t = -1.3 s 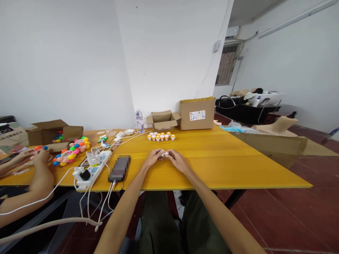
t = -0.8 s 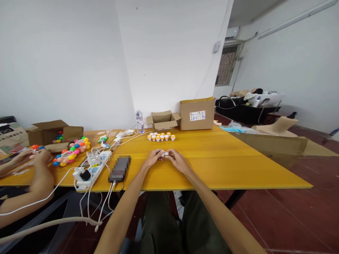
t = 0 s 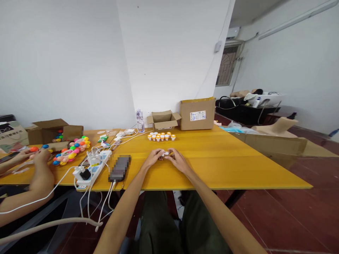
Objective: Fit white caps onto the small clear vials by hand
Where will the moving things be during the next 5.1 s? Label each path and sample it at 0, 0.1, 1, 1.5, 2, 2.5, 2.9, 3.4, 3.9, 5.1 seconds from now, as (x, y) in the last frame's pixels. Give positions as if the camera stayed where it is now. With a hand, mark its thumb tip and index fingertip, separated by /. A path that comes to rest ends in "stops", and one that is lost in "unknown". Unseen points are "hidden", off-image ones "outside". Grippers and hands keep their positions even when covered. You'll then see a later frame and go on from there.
left hand: (165, 151)/(166, 155) (165, 151)/(165, 155) (165, 151)/(166, 156) (165, 151)/(166, 156) (165, 151)/(166, 155) (166, 151)/(165, 155) (166, 151)/(165, 155) (166, 151)/(166, 155) (167, 155)/(166, 153) (167, 158)/(165, 152)

